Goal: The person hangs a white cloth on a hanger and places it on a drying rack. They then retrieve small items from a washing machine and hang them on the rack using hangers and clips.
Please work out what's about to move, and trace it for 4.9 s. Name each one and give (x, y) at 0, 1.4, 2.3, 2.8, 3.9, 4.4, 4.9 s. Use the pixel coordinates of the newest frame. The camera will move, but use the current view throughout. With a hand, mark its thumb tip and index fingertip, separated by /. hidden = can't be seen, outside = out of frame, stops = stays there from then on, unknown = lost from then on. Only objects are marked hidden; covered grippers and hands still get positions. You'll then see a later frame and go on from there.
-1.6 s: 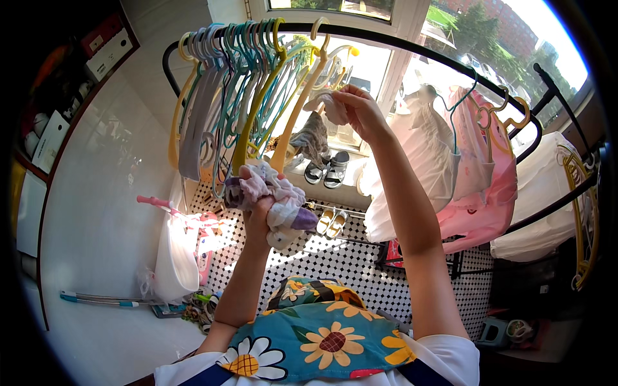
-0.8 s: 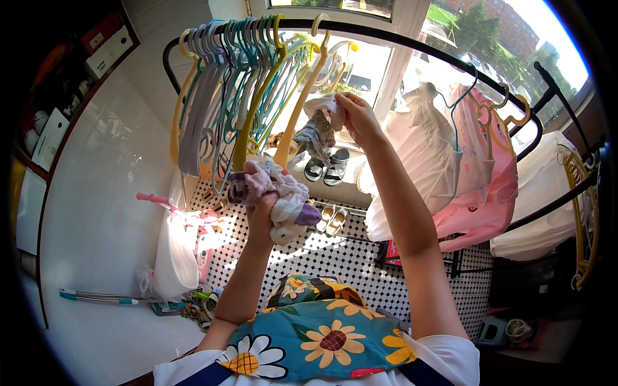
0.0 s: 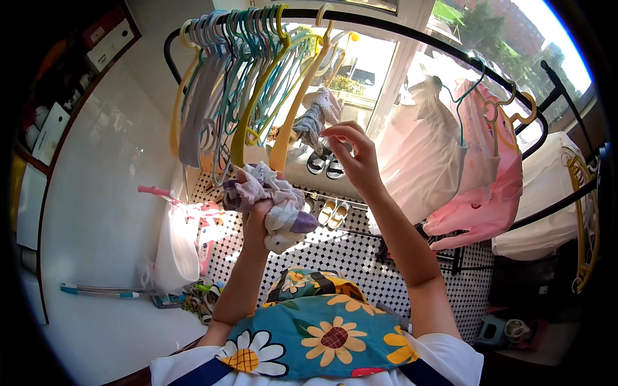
bundle of small socks: (273, 203) (315, 218) (313, 199) (336, 181) (265, 171) (265, 173) (247, 189)
pink and cream striped sock: hidden (381, 215) (347, 63) (305, 63) (341, 76) (337, 70) (348, 60)
left hand: (271, 200)/(271, 173) (328, 222)/(328, 212) (329, 215)/(330, 200) (352, 190)/(351, 176) (282, 167)/(277, 149) (278, 173)/(274, 151) (253, 191)/(252, 167)
right hand: (329, 145)/(322, 137) (399, 193)/(390, 189) (316, 60)/(318, 63) (305, 69)/(304, 65) (342, 58)/(340, 62) (344, 51)/(344, 49) (344, 95)/(342, 89)

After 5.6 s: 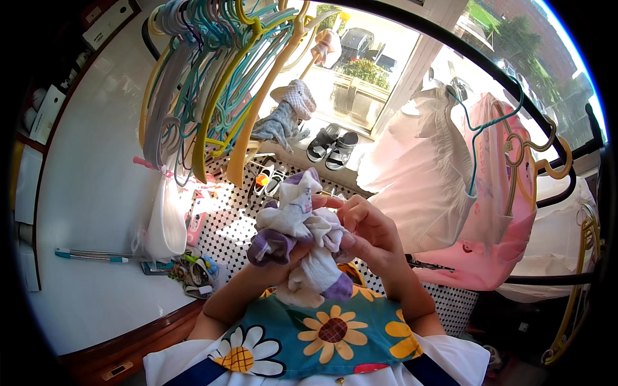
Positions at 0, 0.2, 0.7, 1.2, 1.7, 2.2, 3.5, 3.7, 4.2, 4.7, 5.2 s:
bundle of small socks: (304, 236) (304, 232) (313, 221) (294, 218) (299, 216) (323, 216) (309, 210) (311, 214) (309, 210) (310, 212) (313, 213)
pale pink mesh sock: (333, 232) (381, 204) (351, 199) (348, 193) (363, 188) (358, 191) (364, 102) (340, 64) (319, 86) (321, 84) (317, 79)
left hand: (315, 243)/(319, 209) (311, 229)/(326, 206) (320, 210)/(331, 185) (281, 192)/(307, 179) (300, 206)/(310, 189) (329, 214)/(339, 188) (314, 206)/(315, 171) (316, 211)/(316, 172) (315, 210)/(316, 172) (315, 210)/(320, 175) (316, 215)/(326, 199)
right hand: (346, 236)/(342, 222) (397, 194)/(384, 187) (352, 215)/(353, 194) (378, 203)/(381, 183) (406, 190)/(402, 180) (366, 180)/(365, 174) (382, 95)/(368, 91) (346, 48)/(335, 49) (317, 62)/(325, 54) (329, 70)/(325, 63) (317, 146)/(314, 168)

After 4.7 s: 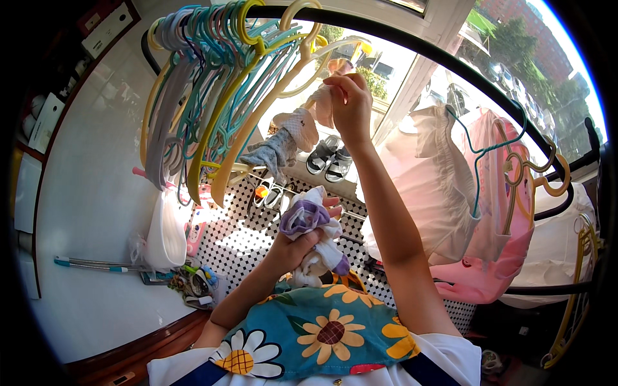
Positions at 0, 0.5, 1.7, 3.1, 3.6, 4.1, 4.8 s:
white sock with purple toe and heel: hidden hidden (357, 209) (344, 200) (346, 199) (354, 211) (355, 226)
left hand: (319, 230)/(323, 195) (319, 234)/(329, 218) (314, 206)/(328, 201) (324, 211)/(324, 198) (322, 213)/(325, 200) (308, 202)/(313, 194) (307, 209)/(315, 198)
right hand: (332, 88)/(327, 80) (321, 168)/(317, 188) (369, 194)/(373, 201) (360, 198)/(354, 196) (359, 203)/(356, 200) (358, 204)/(353, 186) (361, 212)/(358, 206)

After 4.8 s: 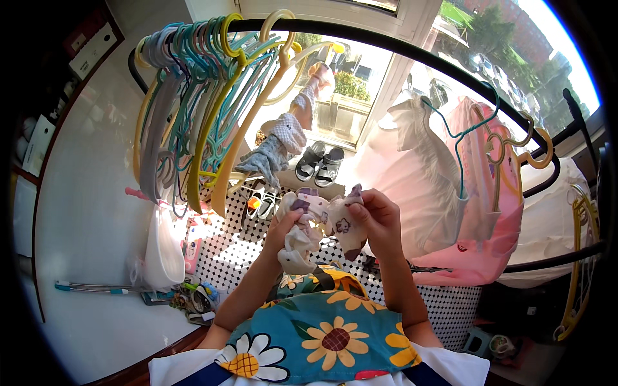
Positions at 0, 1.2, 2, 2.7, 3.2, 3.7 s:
bundle of small socks: (300, 232) (307, 223) (301, 224) (303, 221) (324, 283) (325, 294)
white sock with purple toe and heel: (348, 222) (334, 54) stops
white sock with purple toe and heel: (307, 205) (325, 195) (423, 102) (379, 64) (396, 75) (396, 75)
left hand: (299, 212)/(306, 200) (302, 204)/(311, 185) (302, 186)/(317, 193) (293, 174)/(317, 183) (328, 251)/(347, 255) (333, 282)/(341, 290)
right hand: (351, 206)/(348, 201) (355, 40)/(340, 17) (467, 47)/(455, 44) (373, 49)/(387, 24) (331, 219)/(331, 199) (318, 277)/(303, 280)

